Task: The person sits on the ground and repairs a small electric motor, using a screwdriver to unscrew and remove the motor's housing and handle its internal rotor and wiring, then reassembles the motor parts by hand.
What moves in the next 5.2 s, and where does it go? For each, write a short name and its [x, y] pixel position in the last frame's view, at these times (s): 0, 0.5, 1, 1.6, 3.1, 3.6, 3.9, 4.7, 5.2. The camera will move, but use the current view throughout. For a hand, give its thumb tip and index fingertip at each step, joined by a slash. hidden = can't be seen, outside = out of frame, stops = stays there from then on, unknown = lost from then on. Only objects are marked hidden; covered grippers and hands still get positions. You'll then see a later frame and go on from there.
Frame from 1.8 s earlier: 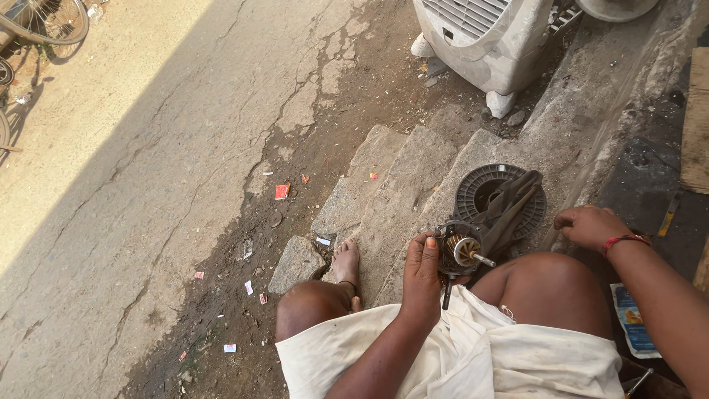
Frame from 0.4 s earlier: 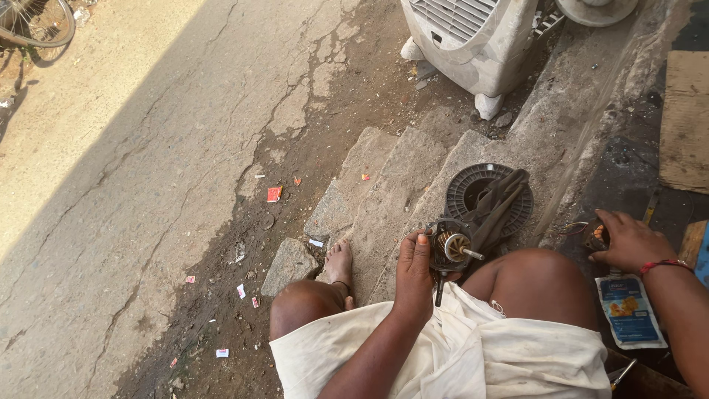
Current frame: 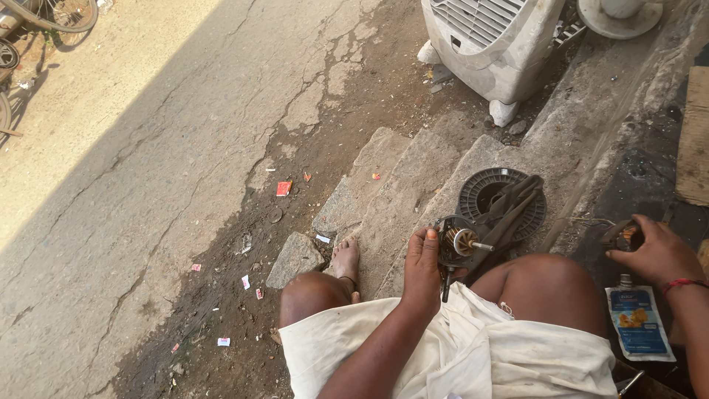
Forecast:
motor rotor with shaft and metal end bracket: [458, 243] [472, 230] [470, 225] [472, 222] [459, 219] [459, 215] [460, 216] [462, 227] [464, 225]
motor stator with copper coils and wires: [624, 237] [619, 216] [566, 225] [532, 225] [491, 225] stops
left hand: [428, 234]/[440, 231] [445, 223]/[452, 214] [446, 220]/[451, 212] [450, 219]/[455, 210] [445, 218]/[448, 208] [444, 217]/[451, 208] [446, 216]/[453, 210] [444, 214]/[459, 206] [448, 213]/[461, 207]
right hand: [602, 251]/[637, 204] [589, 227]/[604, 194] [559, 259]/[575, 188] [523, 257]/[539, 186] [484, 257]/[504, 183] [489, 251]/[512, 175] [490, 251]/[511, 175] [498, 254]/[512, 174] [498, 255]/[503, 178]

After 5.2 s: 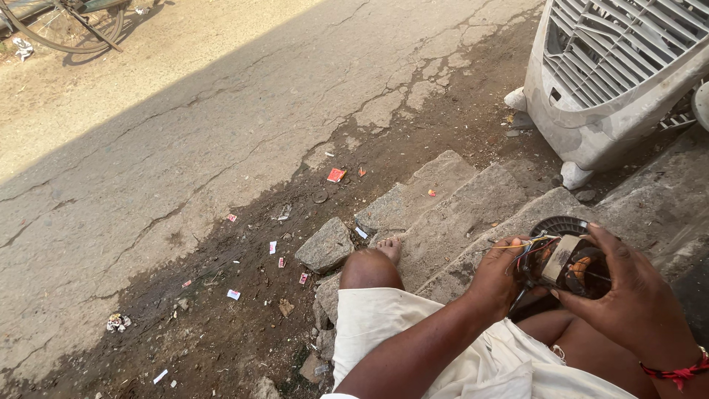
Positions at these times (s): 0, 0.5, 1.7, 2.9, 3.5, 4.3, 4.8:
motor rotor with shaft and metal end bracket: [526, 259] [526, 259] [528, 260] [537, 254] [542, 253] [547, 257] [548, 257]
motor stator with copper coils and wires: [568, 262] [566, 262] [572, 261] [649, 257] [643, 280] [630, 275] [611, 277]
left hand: [515, 242]/[529, 241] [517, 240]/[530, 241] [516, 241]/[529, 240] [508, 235]/[516, 239] [520, 239]/[522, 236] [524, 244]/[527, 239] [531, 248]/[533, 240]
right hand: [561, 295]/[596, 224] [562, 297]/[588, 226] [565, 295]/[606, 223] [636, 282]/[683, 231] [650, 295]/[668, 252] [617, 307]/[667, 248] [597, 307]/[653, 247]

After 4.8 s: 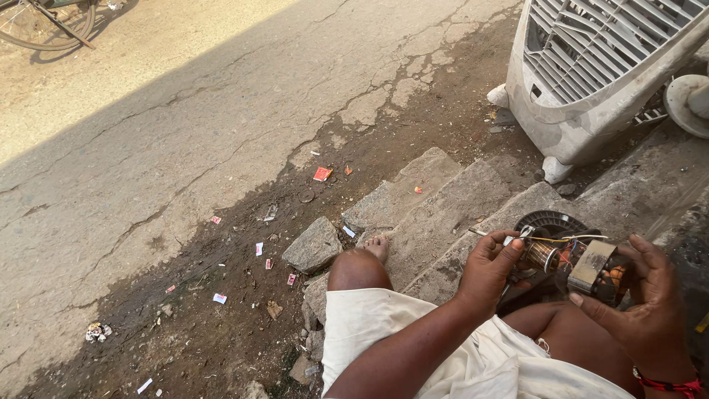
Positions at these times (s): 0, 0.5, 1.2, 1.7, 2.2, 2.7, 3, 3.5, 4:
motor stator with copper coils and wires: [594, 269] [579, 266] [567, 267] [568, 273] [566, 275] [563, 276] [563, 276] [568, 274] [570, 270]
left hand: [517, 243]/[518, 235] [522, 245]/[525, 238] [514, 243]/[524, 239] [518, 243]/[526, 242] [520, 240]/[530, 244] [520, 241]/[529, 244] [520, 241]/[531, 246] [520, 243]/[528, 244] [520, 242]/[528, 239]
right hand: [581, 299]/[632, 239] [564, 295]/[617, 236] [549, 294]/[602, 236] [554, 303]/[602, 242] [557, 306]/[594, 246] [555, 307]/[585, 245] [555, 307]/[586, 244] [555, 302]/[597, 244] [553, 297]/[607, 238]

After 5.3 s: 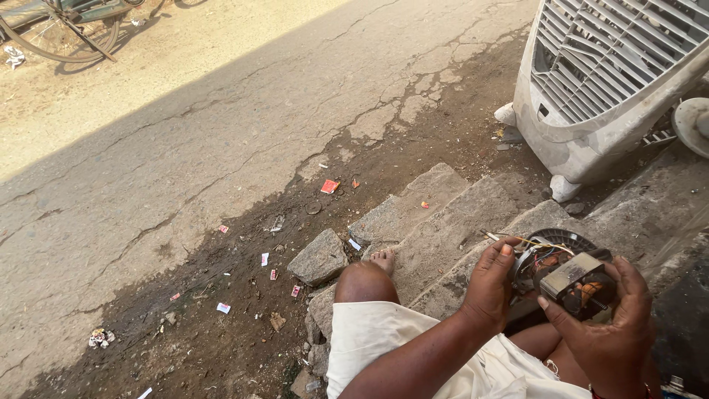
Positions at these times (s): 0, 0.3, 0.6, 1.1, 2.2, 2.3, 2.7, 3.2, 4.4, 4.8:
motor rotor with shaft and metal end bracket: [526, 267] [526, 263] [529, 261] [529, 257] [513, 256] [511, 255] [497, 256] [484, 262] [480, 266] [485, 268]
motor stator with copper coils and wires: [574, 279] [577, 277] [577, 278] [576, 278] [551, 279] [548, 278] [536, 278] [525, 284] [517, 289] [517, 293]
left hand: [506, 248]/[518, 241] [506, 247]/[517, 237] [507, 249]/[516, 237] [508, 250]/[514, 233] [491, 253]/[485, 235] [488, 253]/[481, 232] [466, 231]/[479, 232] [453, 228]/[465, 243] stops
right hand: [547, 303]/[618, 260] [550, 297]/[620, 263] [555, 293]/[618, 268] [555, 290]/[612, 269] [532, 289]/[585, 269] [529, 289]/[582, 267] [513, 291]/[571, 266] [503, 297]/[558, 266] [503, 304]/[548, 275] [511, 305]/[544, 276]

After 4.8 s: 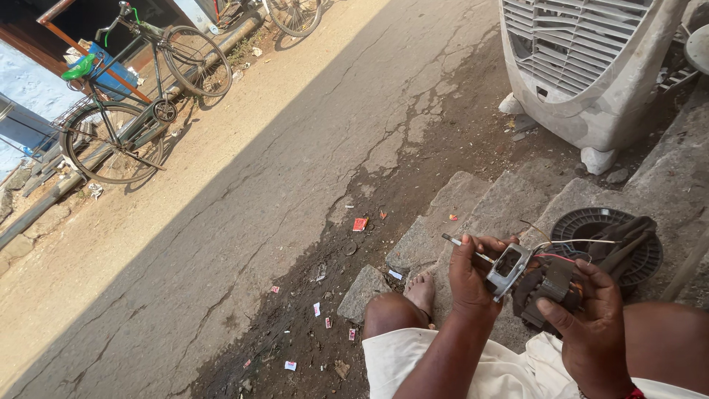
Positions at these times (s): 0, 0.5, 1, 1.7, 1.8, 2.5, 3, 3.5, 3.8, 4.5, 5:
motor rotor with shaft and metal end bracket: [508, 270] [515, 271] [524, 272] [527, 274] [527, 274] [522, 274] [521, 267] [518, 266] [515, 272] stops
left hand: [463, 237]/[480, 251] [479, 237]/[487, 243] [465, 237]/[491, 250] [468, 238]/[493, 252] [468, 238]/[493, 252] [464, 239]/[490, 252] [491, 245]/[499, 239] [503, 251]/[506, 243] [500, 250]/[511, 249] [488, 253]/[502, 245] [489, 256]/[507, 249]
right hand: [547, 303]/[576, 263] [557, 305]/[578, 263] [565, 306]/[571, 262] [568, 313]/[572, 265] [567, 312]/[572, 264] [565, 312]/[570, 265] [555, 309]/[571, 261] [542, 308]/[572, 261] [531, 317]/[567, 266] [521, 326]/[563, 266] [520, 326]/[571, 275]

